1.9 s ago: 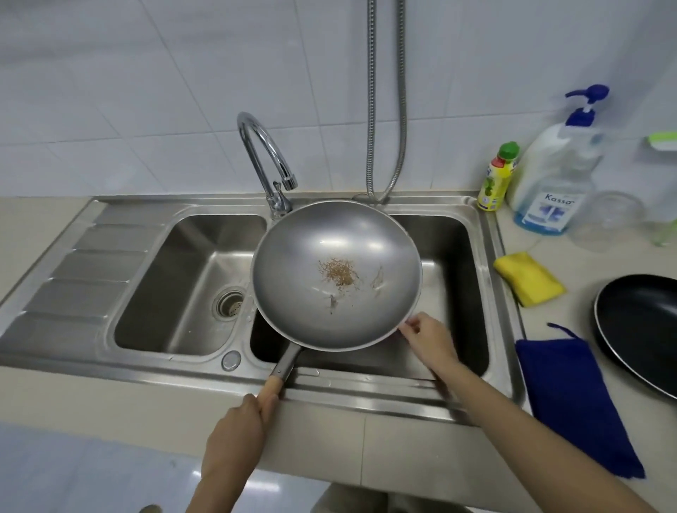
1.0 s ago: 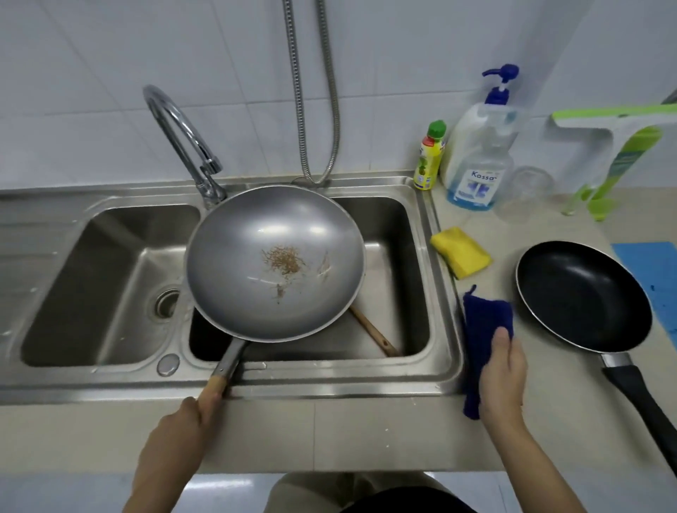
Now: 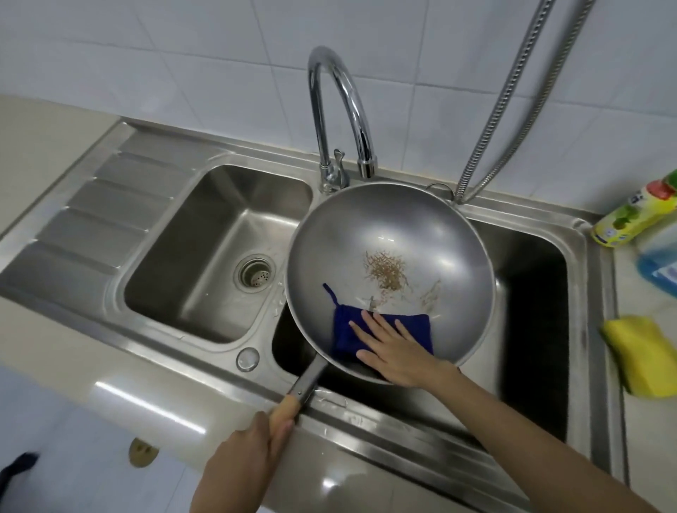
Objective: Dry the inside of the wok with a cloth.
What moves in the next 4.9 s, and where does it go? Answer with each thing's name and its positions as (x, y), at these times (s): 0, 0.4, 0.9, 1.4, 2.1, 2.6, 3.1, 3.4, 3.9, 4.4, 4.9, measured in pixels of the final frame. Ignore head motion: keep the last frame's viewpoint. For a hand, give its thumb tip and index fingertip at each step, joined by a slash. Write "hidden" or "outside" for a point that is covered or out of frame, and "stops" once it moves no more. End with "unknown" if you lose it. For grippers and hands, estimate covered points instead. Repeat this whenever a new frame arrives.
dark blue cloth: (381, 333) (446, 241) (347, 323) (406, 244) (404, 226) (334, 305) (376, 225) (330, 253) (389, 228) (336, 310) (420, 224)
left hand: (291, 409)/(282, 412) (297, 414)/(280, 413) (291, 414)/(279, 409) (293, 411)/(279, 405) (291, 420)/(275, 420) (293, 419)/(281, 410) (287, 423)/(279, 406) (294, 416)/(281, 409) stops
right hand: (357, 350)/(352, 320) (426, 259)/(416, 229) (339, 342)/(326, 314) (388, 266)/(381, 237) (399, 246)/(394, 220) (319, 320)/(308, 293) (352, 225)/(378, 203) (315, 269)/(307, 242) (378, 249)/(395, 212) (332, 324)/(341, 289) (436, 245)/(423, 225)

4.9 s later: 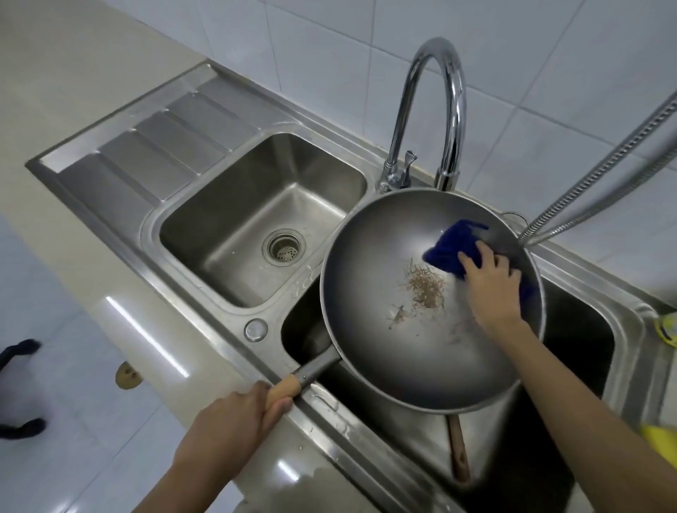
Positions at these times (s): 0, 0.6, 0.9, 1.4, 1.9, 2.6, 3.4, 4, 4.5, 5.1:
dark blue cloth: (468, 254) (360, 334) (473, 284) (396, 376) (493, 319) (440, 321) (346, 293) (402, 222) (380, 359) (616, 493)
left hand: (285, 403)/(271, 393) (292, 396)/(271, 397) (290, 398)/(269, 399) (289, 398)/(268, 400) (290, 404)/(269, 405) (288, 399)/(271, 395) (279, 405)/(270, 393) (293, 399)/(273, 398) (291, 394)/(273, 404) (302, 400)/(300, 387)
right hand: (477, 280)/(470, 255) (379, 358)/(363, 334) (480, 298)/(461, 277) (426, 388)/(406, 378) (486, 351)/(487, 320) (454, 347)/(445, 316) (349, 315)/(351, 284) (405, 239)/(411, 219) (375, 387)/(384, 349) (616, 490)/(643, 489)

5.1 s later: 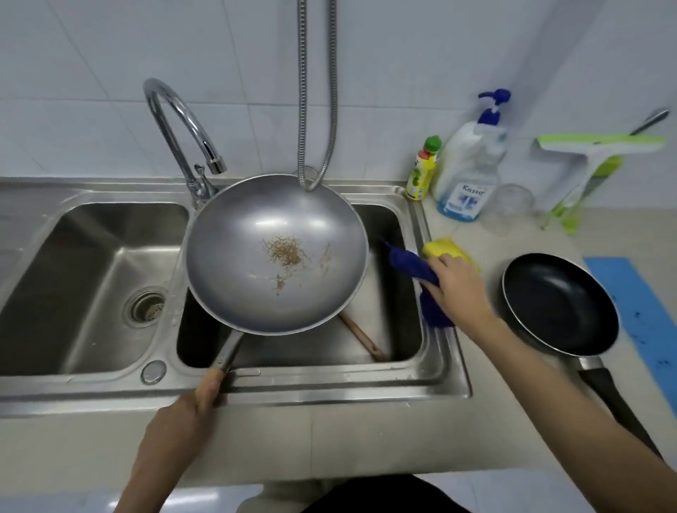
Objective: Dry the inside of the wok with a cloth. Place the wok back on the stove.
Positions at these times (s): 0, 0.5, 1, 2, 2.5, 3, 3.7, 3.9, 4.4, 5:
steel wok with wooden handle: (276, 255) (277, 256) (271, 263) (531, 327) outside hidden hidden outside outside outside
dark blue cloth: (423, 283) (459, 314) stops
left hand: (220, 376)/(221, 378) (218, 383)/(226, 376) (210, 395)/(202, 409) (326, 397)/(303, 403) outside outside outside outside outside outside
right hand: (424, 283)/(431, 272) (377, 326)/(398, 300) (350, 308)/(354, 312) (611, 467)/(608, 490) outside outside outside outside outside outside

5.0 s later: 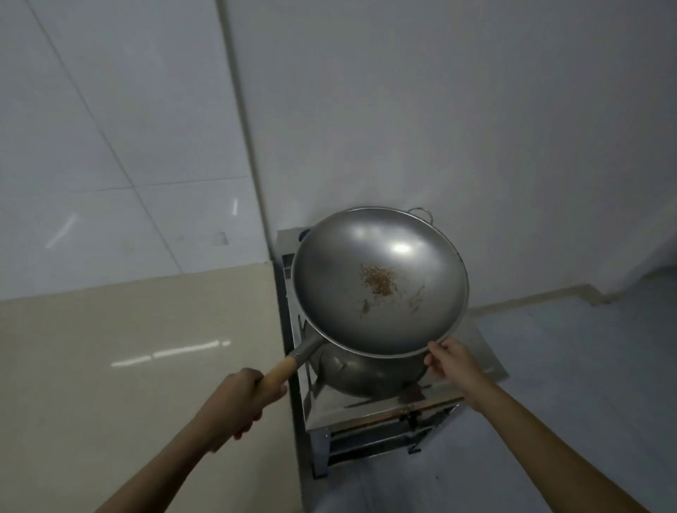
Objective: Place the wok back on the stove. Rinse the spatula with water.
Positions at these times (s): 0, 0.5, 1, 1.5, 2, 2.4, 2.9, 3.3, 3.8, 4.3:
steel wok with wooden handle: (380, 282) (395, 279) (398, 282) (403, 279) (391, 280) (404, 278) hidden hidden hidden hidden
left hand: (286, 385)/(272, 399) (340, 400)/(329, 418) (361, 406)/(355, 423) (399, 413)/(392, 427) (409, 396)/(413, 424) (303, 383)/(292, 393) outside outside outside outside
right hand: (432, 345)/(432, 357) (442, 325)/(447, 334) (445, 321)/(448, 330) (448, 313)/(447, 325) (458, 301)/(459, 313) (362, 300)/(366, 307) outside/(35, 460) outside outside outside

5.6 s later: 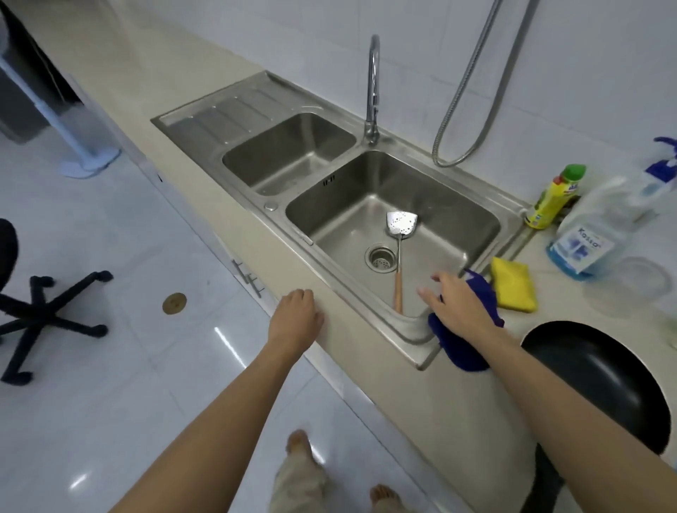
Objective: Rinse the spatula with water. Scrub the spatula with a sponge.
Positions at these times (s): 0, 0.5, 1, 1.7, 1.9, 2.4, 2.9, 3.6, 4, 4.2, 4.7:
metal spatula with wooden handle: (400, 257) (400, 257) (400, 257) (399, 257) (400, 257) (386, 231) (347, 199) (327, 157) (328, 159) (328, 163) (340, 180)
left hand: (314, 307)/(308, 303) (333, 247)/(329, 245) (366, 257)/(362, 253) (408, 296)/(394, 302) (404, 305)/(399, 306) (386, 262)/(383, 265) (333, 195)/(319, 208) (290, 159)/(283, 173) (290, 159)/(286, 169) (290, 161)/(287, 173) (303, 178)/(296, 189)
right hand: (421, 287)/(432, 277) (405, 272)/(422, 268) (399, 298)/(420, 323) (427, 296)/(429, 308) (427, 296)/(429, 309) (426, 299)/(427, 308) (413, 207)/(412, 210) (368, 111)/(376, 117) (366, 116)/(372, 117) (370, 115)/(377, 118) (397, 151)/(402, 155)

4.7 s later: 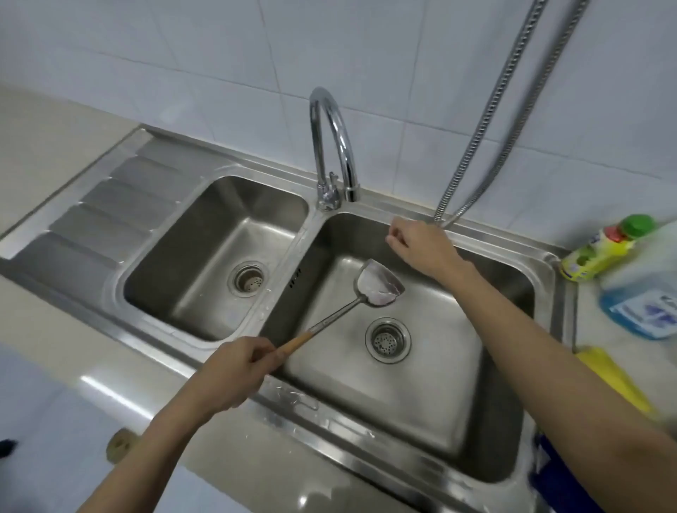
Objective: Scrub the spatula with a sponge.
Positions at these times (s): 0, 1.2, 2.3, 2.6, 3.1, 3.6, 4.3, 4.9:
metal spatula with wooden handle: (334, 316) (386, 345) (359, 342) (342, 346) (323, 327) (327, 331) (327, 325) (352, 346)
yellow sponge: (613, 379) (430, 309) (340, 332) (374, 297) (377, 273) (389, 259) (352, 285) (419, 255)
left hand: (284, 348)/(278, 366) (339, 361)/(329, 379) (308, 372)/(303, 388) (297, 380)/(293, 375) (277, 367)/(265, 368) (266, 372)/(255, 373) (288, 353)/(274, 363) (297, 383)/(295, 423)
right hand: (390, 236)/(397, 238) (431, 310)/(427, 294) (338, 332)/(337, 324) (388, 312)/(389, 310) (374, 261)/(374, 264) (391, 264)/(392, 254) (358, 292)/(354, 278) (425, 275)/(427, 257)

